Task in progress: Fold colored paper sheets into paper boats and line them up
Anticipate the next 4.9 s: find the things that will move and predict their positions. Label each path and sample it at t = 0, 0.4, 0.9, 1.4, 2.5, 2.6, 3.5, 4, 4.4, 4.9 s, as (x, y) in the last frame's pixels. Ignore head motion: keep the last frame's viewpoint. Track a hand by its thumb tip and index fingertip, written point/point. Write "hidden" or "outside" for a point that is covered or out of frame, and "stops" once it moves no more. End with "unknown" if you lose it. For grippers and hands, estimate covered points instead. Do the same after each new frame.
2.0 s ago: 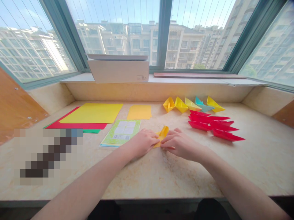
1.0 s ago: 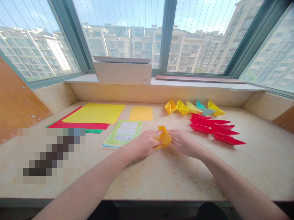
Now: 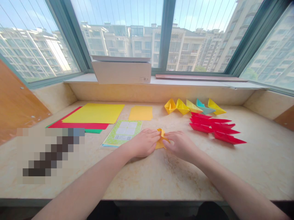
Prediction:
partly folded golden-yellow paper: (160, 139) (161, 140) (162, 139) (162, 139) (161, 139) (161, 139) (160, 140) (158, 142) (156, 148) (156, 146)
left hand: (157, 144)/(163, 140) (157, 144)/(163, 140) (159, 147)/(162, 143) (161, 146)/(163, 142) (160, 145)/(162, 142) (160, 145)/(162, 142) (159, 149)/(164, 144) (158, 141)/(159, 138) (152, 137)/(157, 131) (154, 133)/(156, 133)
right hand: (164, 141)/(167, 146) (167, 147)/(163, 144) (170, 143)/(164, 142) (170, 138)/(165, 136) (166, 144)/(164, 147) (166, 145)/(163, 147) (168, 146)/(160, 138) (166, 144)/(160, 145) (167, 146)/(156, 145) (167, 140)/(160, 140)

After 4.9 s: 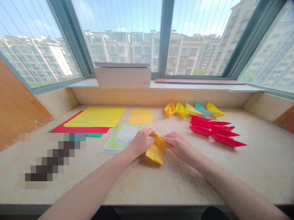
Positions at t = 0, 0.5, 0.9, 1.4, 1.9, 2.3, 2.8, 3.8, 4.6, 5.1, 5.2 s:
partly folded golden-yellow paper: (157, 149) (156, 146) (155, 145) (158, 144) (167, 144) (168, 145) (168, 144) (170, 152) (172, 152) (170, 150) (170, 150)
left hand: (155, 136)/(156, 137) (154, 135)/(157, 133) (152, 135)/(157, 132) (154, 134)/(159, 127) (161, 132)/(166, 133) (162, 134)/(167, 132) (161, 133)/(165, 133) (169, 141)/(167, 145) (169, 143)/(170, 139) (168, 144)/(169, 139) (168, 145)/(169, 143)
right hand: (167, 143)/(160, 144) (168, 141)/(160, 135) (170, 141)/(160, 133) (173, 140)/(161, 135) (174, 137)/(164, 134) (175, 137)/(165, 133) (175, 137)/(165, 133) (172, 138)/(168, 128) (171, 135)/(166, 129) (173, 138)/(168, 135) (172, 139)/(167, 137)

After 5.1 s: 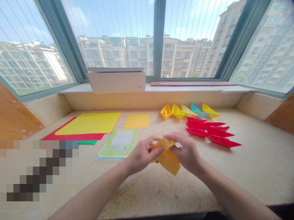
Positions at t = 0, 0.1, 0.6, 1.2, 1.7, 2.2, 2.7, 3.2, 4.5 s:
partly folded golden-yellow paper: (167, 155) (166, 155) (167, 160) (164, 161) (167, 150) (166, 148) (161, 146) (163, 145) (164, 152)
left hand: (164, 150)/(165, 144) (164, 150)/(165, 147) (165, 149)/(167, 148) (164, 146)/(163, 150) (160, 138)/(163, 146) (158, 138)/(159, 142) (156, 138)/(152, 138) (154, 136)/(153, 139) (159, 140)/(162, 146)
right hand: (169, 143)/(164, 140) (168, 143)/(163, 142) (167, 147)/(160, 141) (164, 144)/(159, 142) (168, 132)/(163, 135) (169, 132)/(165, 133) (167, 136)/(167, 136) (167, 135)/(167, 135) (165, 139)/(165, 140)

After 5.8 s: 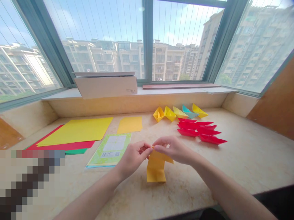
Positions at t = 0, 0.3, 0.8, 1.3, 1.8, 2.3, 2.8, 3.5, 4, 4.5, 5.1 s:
partly folded golden-yellow paper: (157, 164) (157, 167) (156, 162) (157, 160) (157, 161) (156, 160) (155, 160) (152, 158) (153, 163) (156, 165) (154, 157)
left hand: (154, 149)/(153, 152) (154, 150)/(154, 154) (151, 146)/(151, 152) (150, 149)/(153, 143) (149, 150)/(154, 141) (150, 151)/(155, 139) (150, 151)/(155, 140) (146, 149)/(153, 141) (147, 151)/(154, 144) (151, 149)/(153, 154) (147, 140)/(150, 150)
right hand: (154, 148)/(152, 151) (152, 149)/(153, 153) (154, 146)/(154, 150) (156, 142)/(154, 146) (156, 142)/(154, 146) (155, 142)/(154, 146) (155, 141)/(154, 146) (153, 147)/(149, 151) (153, 147)/(152, 154) (153, 150)/(153, 155) (156, 143)/(157, 149)

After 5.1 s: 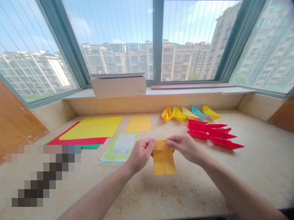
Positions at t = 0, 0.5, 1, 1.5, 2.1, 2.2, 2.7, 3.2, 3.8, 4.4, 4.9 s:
partly folded golden-yellow paper: (163, 156) (166, 153) (170, 155) (173, 153) (176, 147) (176, 145) (173, 152) (161, 143) (156, 143) (157, 145) (161, 148)
left hand: (157, 139)/(160, 149) (159, 140)/(159, 145) (163, 145)/(163, 155) (161, 143)/(162, 155) (163, 146)/(164, 148) (164, 147)/(164, 146) (163, 150)/(166, 150) (157, 138)/(157, 140) (155, 138)/(155, 135) (158, 142)/(158, 139) (160, 145)/(158, 143)
right hand: (166, 143)/(166, 149) (167, 141)/(164, 136) (168, 138)/(167, 144) (171, 135)/(171, 143) (177, 128)/(172, 133) (178, 128)/(173, 134) (170, 136)/(169, 142) (174, 137)/(167, 131) (171, 145)/(163, 141) (169, 146)/(166, 147) (169, 138)/(166, 141)

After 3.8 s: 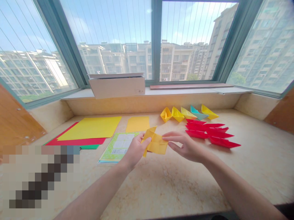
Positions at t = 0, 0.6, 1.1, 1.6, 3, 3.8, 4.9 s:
partly folded golden-yellow paper: (155, 142) (156, 145) (160, 147) (162, 153) (162, 158) (154, 144) (153, 142)
left hand: (154, 138)/(154, 135) (157, 141)/(157, 139) (159, 145)/(157, 143) (165, 153)/(162, 153) (163, 158)/(162, 155) (154, 140)/(152, 141) (154, 136)/(153, 138)
right hand: (169, 145)/(161, 141) (168, 146)/(165, 147) (168, 138)/(164, 140) (166, 140)/(164, 141) (167, 149)/(162, 151) (164, 145)/(162, 136) (164, 146)/(163, 140)

